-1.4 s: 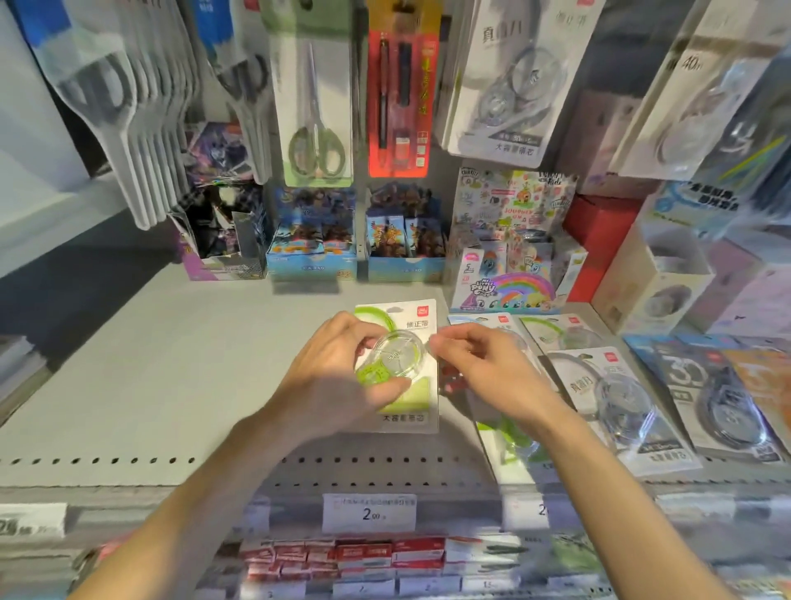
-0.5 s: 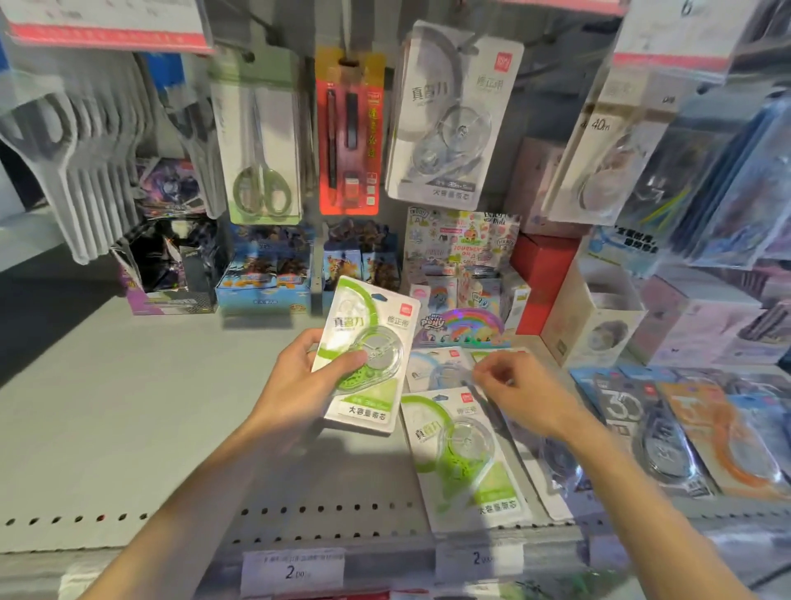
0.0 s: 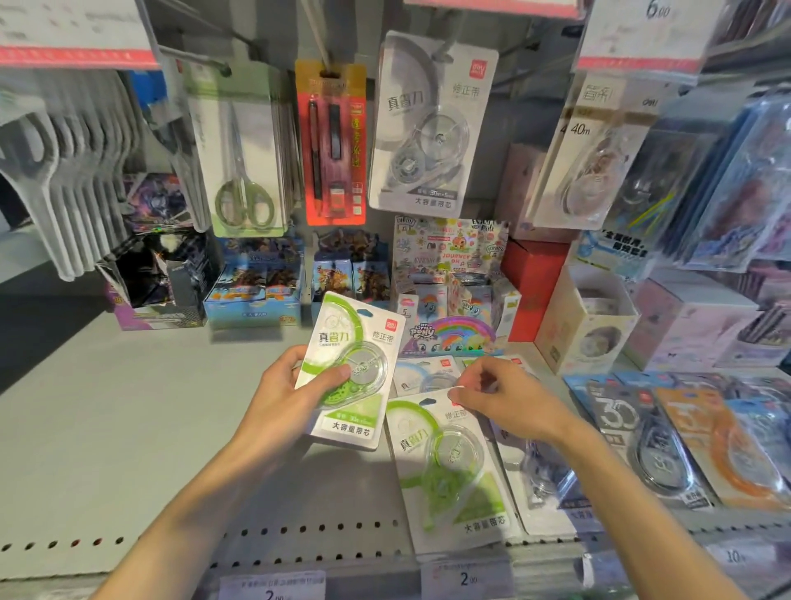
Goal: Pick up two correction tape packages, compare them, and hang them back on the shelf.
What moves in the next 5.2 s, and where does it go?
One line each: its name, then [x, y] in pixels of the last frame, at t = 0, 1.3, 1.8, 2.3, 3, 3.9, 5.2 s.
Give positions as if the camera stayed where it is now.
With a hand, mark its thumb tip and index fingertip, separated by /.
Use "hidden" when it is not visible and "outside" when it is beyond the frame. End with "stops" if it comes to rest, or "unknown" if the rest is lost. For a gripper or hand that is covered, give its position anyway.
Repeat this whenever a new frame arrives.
green correction tape package: [351, 370] [398, 328] [424, 217] [420, 100] [406, 87] [407, 154] [473, 133]
green correction tape package: [450, 468] [487, 330] [624, 254] [565, 202] [520, 104] [483, 143] hidden
left hand: [349, 369]/[338, 351] [434, 340]/[399, 307] [435, 214]/[381, 192] [419, 96]/[363, 58] [406, 83]/[353, 38] [407, 148]/[363, 116] outside
right hand: [450, 393]/[464, 393] [513, 333]/[492, 324] [622, 257]/[598, 247] [545, 208]/[552, 192] [483, 116]/[503, 115] [482, 169]/[480, 173] [491, 130]/[501, 114]

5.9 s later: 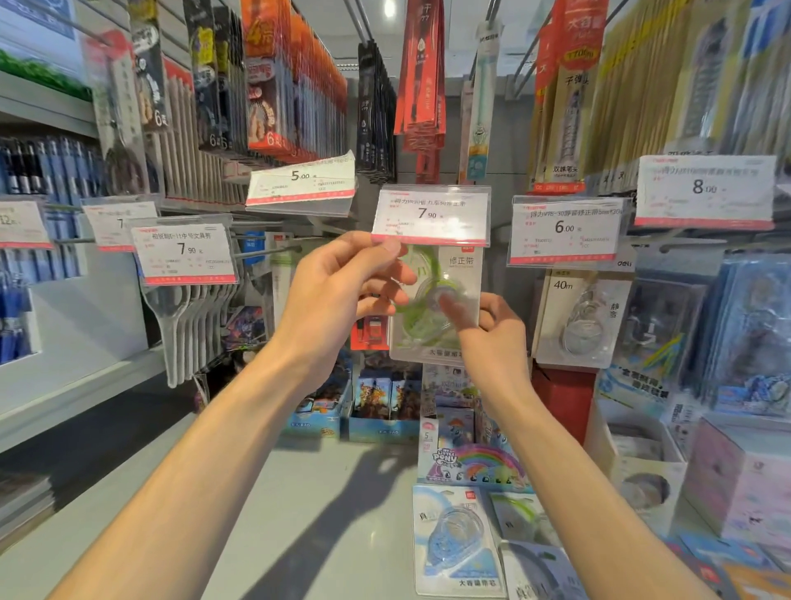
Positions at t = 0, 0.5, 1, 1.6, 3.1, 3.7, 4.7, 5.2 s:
green correction tape package: [435, 303] [432, 302] [437, 297] [434, 287] stops
grey and white correction tape package: [541, 575] [541, 575] [541, 575] [541, 575] [560, 588] [561, 529] [569, 508] [505, 404]
blue and white correction tape package: [456, 541] [456, 541] [456, 541] [456, 541] [456, 541] [452, 539] [500, 501] [409, 390]
left hand: [393, 248]/[398, 254] [402, 283]/[393, 264] [412, 274]/[397, 259] [385, 317]/[383, 299] [520, 506]/[513, 499] [477, 532]/[443, 512] [517, 505]/[465, 433] [404, 400]/[394, 371]
right hand: [443, 290]/[457, 294] [446, 299]/[480, 270] [441, 287]/[462, 275] [476, 325]/[485, 315] [599, 535]/[600, 515] [563, 516]/[567, 504] [535, 502]/[528, 468] [507, 409]/[506, 382]

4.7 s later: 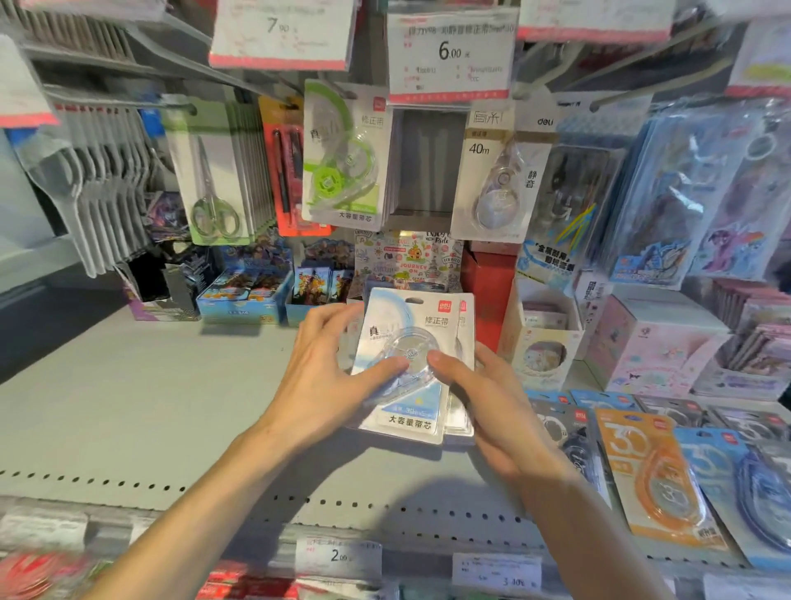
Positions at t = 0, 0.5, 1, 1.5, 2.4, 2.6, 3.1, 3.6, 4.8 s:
grey and white correction tape package: [457, 365] [395, 271] [340, 213] [323, 153] [356, 172] [362, 166] [362, 166] hidden hidden
blue and white correction tape package: [405, 365] [323, 267] [268, 178] [230, 146] [266, 193] [303, 210] [366, 215] [363, 180] [358, 175]
left hand: [406, 362]/[370, 305] [294, 268]/[291, 243] [196, 182]/[195, 135] [162, 147]/[146, 88] [223, 197]/[207, 157] [268, 211]/[252, 179] [291, 165]/[284, 149] [214, 15]/[232, 40] [237, 103]/[244, 113]
right hand: [427, 361]/[431, 336] [403, 278]/[406, 252] [354, 226]/[370, 205] [325, 156]/[346, 133] [360, 189]/[373, 204] [383, 229]/[386, 227] [366, 223]/[378, 213] [364, 184]/[375, 172] [363, 188]/[381, 192]

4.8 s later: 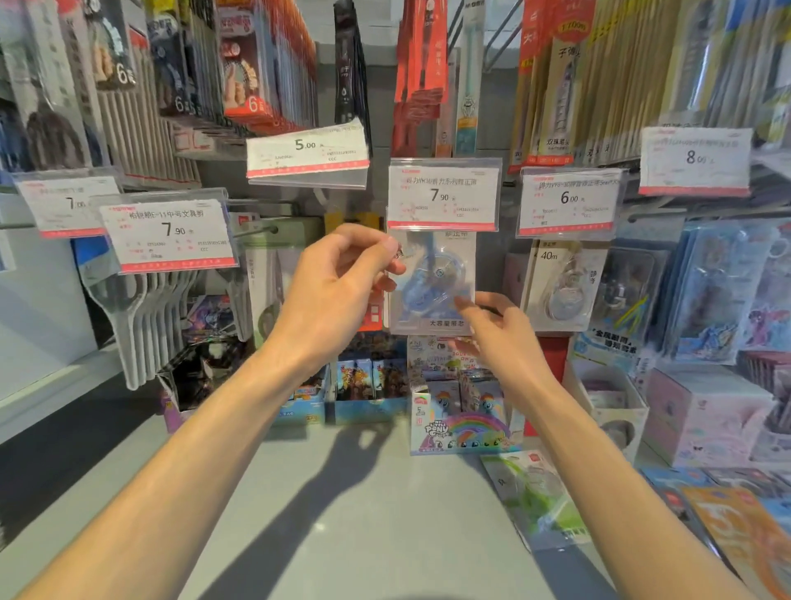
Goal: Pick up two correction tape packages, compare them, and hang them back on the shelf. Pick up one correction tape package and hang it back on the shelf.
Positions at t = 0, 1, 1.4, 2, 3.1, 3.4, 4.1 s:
blue and white correction tape package: [431, 280] [405, 274] [405, 274] [405, 274] [405, 274] hidden hidden
green correction tape package: [539, 497] [546, 502] [541, 498] [527, 423] [462, 291] [446, 282] [437, 277]
left hand: [387, 240]/[394, 247] [572, 504]/[526, 468] [569, 505]/[529, 480] [534, 445]/[517, 403] [403, 179]/[416, 202] [403, 183]/[416, 206] [402, 186]/[415, 206]
right hand: [457, 295]/[463, 296] [636, 459]/[631, 464] [640, 495]/[631, 499] [537, 435]/[537, 413] [476, 309]/[477, 287] [461, 288]/[469, 270] [449, 275]/[462, 263]

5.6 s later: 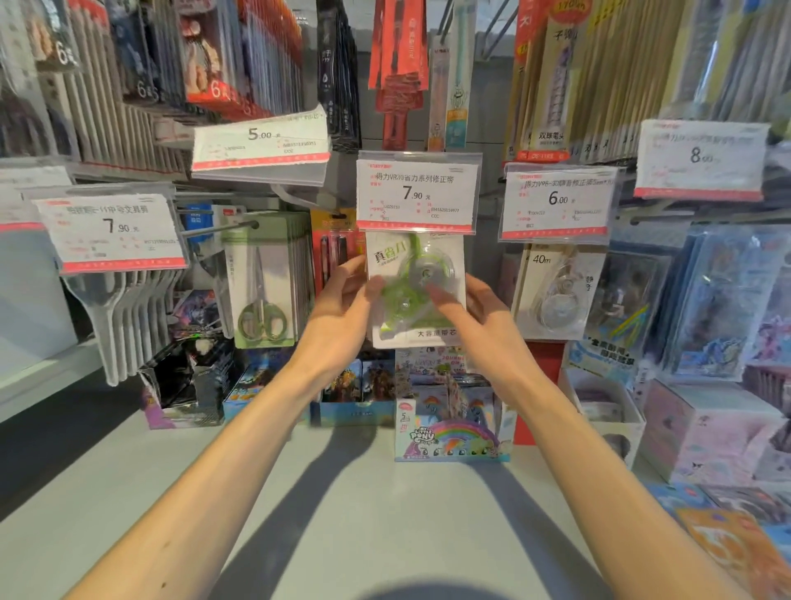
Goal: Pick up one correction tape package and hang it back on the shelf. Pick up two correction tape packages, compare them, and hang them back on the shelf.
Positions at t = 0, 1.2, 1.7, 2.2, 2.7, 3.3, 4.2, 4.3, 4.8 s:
dark grey '30' correction tape package: [685, 575] [685, 575] [662, 537] [584, 483] [528, 489] [521, 462] [451, 343] [450, 339] [495, 280]
blue '30' correction tape package: hidden [717, 554] [717, 554] [717, 554] [609, 555] [621, 480] [620, 366] [618, 345] [690, 300]
left hand: [377, 276]/[372, 254] [615, 518]/[602, 515] [611, 485]/[602, 491] [583, 488]/[572, 462] [531, 493]/[520, 467] [525, 460]/[509, 436] [446, 342]/[440, 315] [444, 340]/[438, 313] [473, 286]/[469, 241]
right hand: [430, 293]/[445, 272] [709, 509]/[704, 516] [667, 492]/[660, 474] [636, 480]/[630, 472] [580, 563]/[609, 539] [577, 489]/[594, 422] [576, 363]/[583, 342] [576, 342]/[583, 325] [631, 303]/[619, 277]

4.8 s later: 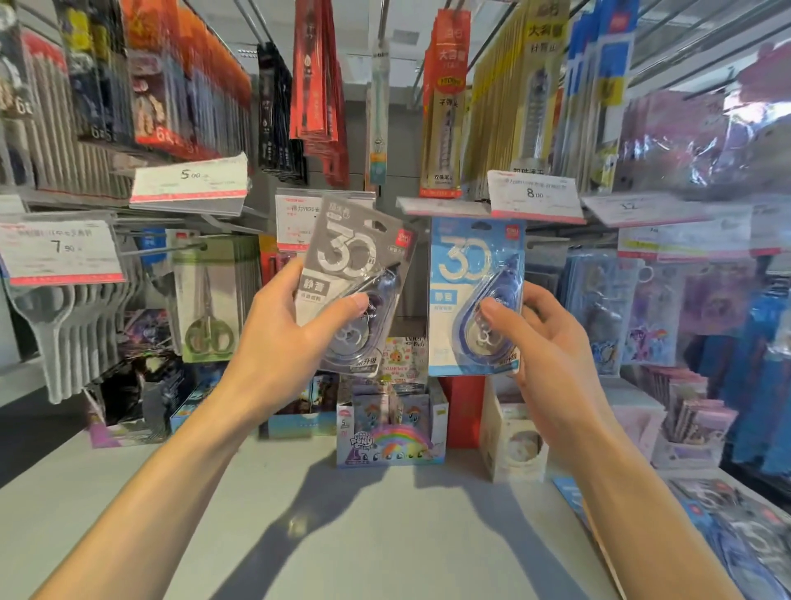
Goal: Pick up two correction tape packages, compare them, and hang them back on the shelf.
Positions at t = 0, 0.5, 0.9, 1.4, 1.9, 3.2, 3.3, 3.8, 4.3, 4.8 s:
dark grey '30' correction tape package: [352, 286] [355, 268] [351, 266] [352, 292] [418, 337] [432, 295] [430, 295] [412, 288] stops
blue '30' correction tape package: [475, 297] [453, 302] [436, 288] [427, 298] hidden hidden hidden hidden hidden hidden
left hand: [363, 295]/[356, 259] [361, 275]/[355, 237] [358, 274]/[352, 237] [364, 304]/[352, 269] [425, 341]/[417, 322] [392, 241]/[402, 232] [394, 249]/[402, 239] [337, 300]/[303, 263] [342, 305]/[303, 262] [304, 366]/[295, 347]
right hand: [488, 308]/[490, 288] [455, 314]/[462, 301] [437, 289]/[444, 278] [450, 311]/[447, 298] [438, 367]/[449, 341] [451, 294]/[462, 271] [447, 294]/[456, 274] [411, 301]/[446, 279] [419, 291]/[436, 290] [466, 390]/[469, 382]

